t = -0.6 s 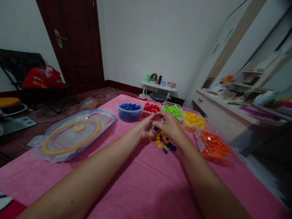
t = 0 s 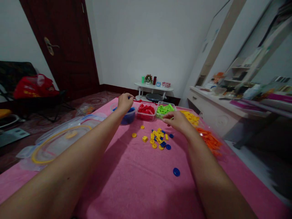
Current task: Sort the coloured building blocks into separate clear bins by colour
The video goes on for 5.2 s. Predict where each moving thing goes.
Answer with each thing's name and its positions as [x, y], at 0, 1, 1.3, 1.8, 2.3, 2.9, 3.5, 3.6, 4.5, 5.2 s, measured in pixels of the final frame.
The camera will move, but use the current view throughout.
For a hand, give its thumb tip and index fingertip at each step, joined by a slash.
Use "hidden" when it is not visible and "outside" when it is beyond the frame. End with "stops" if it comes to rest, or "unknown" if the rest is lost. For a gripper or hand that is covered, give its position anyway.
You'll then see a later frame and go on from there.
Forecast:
blue round block: [171, 136] [171, 136] [170, 135] [169, 132] [157, 132] [162, 126] [146, 122] [142, 111] hidden hidden
blue round block: [163, 144] [163, 144] [163, 144] [163, 144] [163, 144] [163, 144] [163, 144] [163, 144] [163, 144] [165, 132]
right hand: [164, 120]/[162, 120] [172, 130]/[170, 129] [173, 136]/[170, 133] [172, 136]/[169, 133] [158, 134]/[155, 131] [163, 130]/[160, 127] [159, 115]/[158, 115] [160, 115]/[159, 116] [159, 140]/[156, 138] [165, 135]/[164, 134]

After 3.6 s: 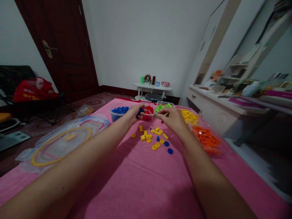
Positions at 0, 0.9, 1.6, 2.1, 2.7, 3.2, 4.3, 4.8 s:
blue round block: [170, 151] [170, 151] [170, 151] [169, 152] [147, 125] hidden hidden hidden
blue round block: [167, 144] [167, 144] [163, 131] [149, 130] [146, 127] hidden hidden hidden
left hand: [145, 106]/[147, 107] [152, 128]/[154, 128] [156, 121]/[157, 124] [156, 123]/[158, 125] [154, 116]/[156, 120] [126, 94]/[125, 97] [153, 122]/[148, 125] [152, 125]/[151, 125]
right hand: [159, 115]/[157, 116] [158, 140]/[156, 137] [164, 135]/[164, 134] [169, 153]/[168, 149] [157, 118]/[156, 117] [157, 122]/[155, 123] [153, 119]/[154, 118] [160, 116]/[161, 117]

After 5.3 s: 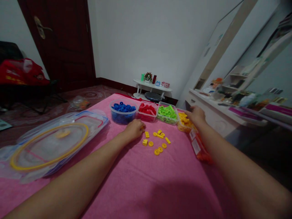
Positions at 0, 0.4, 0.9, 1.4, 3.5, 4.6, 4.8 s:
left hand: [144, 130]/[144, 131] [139, 127]/[141, 127] [135, 134]/[137, 133] [152, 120]/[151, 121] [150, 129]/[149, 131] [152, 130]/[150, 136] [149, 148]/[151, 141]
right hand: [185, 111]/[188, 108] [157, 130]/[155, 126] [149, 131]/[148, 128] [152, 121]/[151, 119] unknown

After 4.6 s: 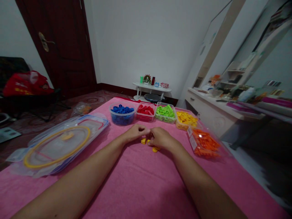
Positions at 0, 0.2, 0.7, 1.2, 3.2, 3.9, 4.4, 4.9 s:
left hand: [149, 129]/[149, 135] [147, 146]/[149, 139] [150, 141]/[150, 137] [151, 124]/[152, 127] [152, 129]/[154, 129] [151, 132]/[153, 131] [161, 143]/[162, 137] [152, 136]/[154, 137]
right hand: [151, 141]/[150, 139] [149, 144]/[149, 142] [161, 132]/[161, 131] [160, 129]/[158, 125] [195, 94]/[185, 95] [156, 130]/[154, 129] [166, 128]/[164, 127] [166, 138]/[163, 137]

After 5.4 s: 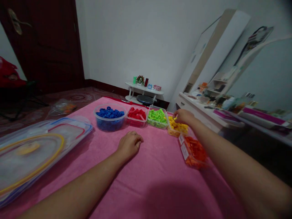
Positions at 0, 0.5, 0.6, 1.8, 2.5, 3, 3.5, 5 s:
left hand: [139, 141]/[143, 142] [139, 141]/[143, 142] [139, 141]/[143, 142] [141, 143]/[143, 136] [140, 138]/[140, 133] [143, 140]/[144, 138] [134, 126]/[137, 128] [138, 129]/[142, 132]
right hand: [176, 122]/[174, 119] [169, 116]/[169, 115] [167, 117]/[166, 115] [140, 142]/[139, 139] [139, 145]/[135, 136] [139, 143]/[136, 139] [138, 143]/[135, 138] [199, 127]/[196, 123]

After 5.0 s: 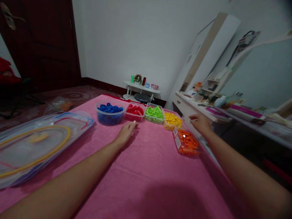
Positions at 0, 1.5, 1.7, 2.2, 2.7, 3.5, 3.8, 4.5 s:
clear bin of orange blocks: [187, 142] [169, 147] [166, 143] [165, 146] [176, 145] [183, 148] stops
left hand: [136, 122]/[140, 125] [135, 120]/[139, 126] [134, 120]/[139, 125] [136, 120]/[140, 126] [136, 120]/[140, 126] [138, 130]/[141, 131] [122, 162]/[130, 152] [27, 171]/[55, 150]
right hand: [191, 121]/[188, 118] [171, 134]/[167, 132] [172, 134]/[168, 130] [170, 131]/[166, 131] [181, 133]/[178, 135] [141, 132]/[138, 130] [140, 135]/[137, 134] [139, 136]/[135, 136]

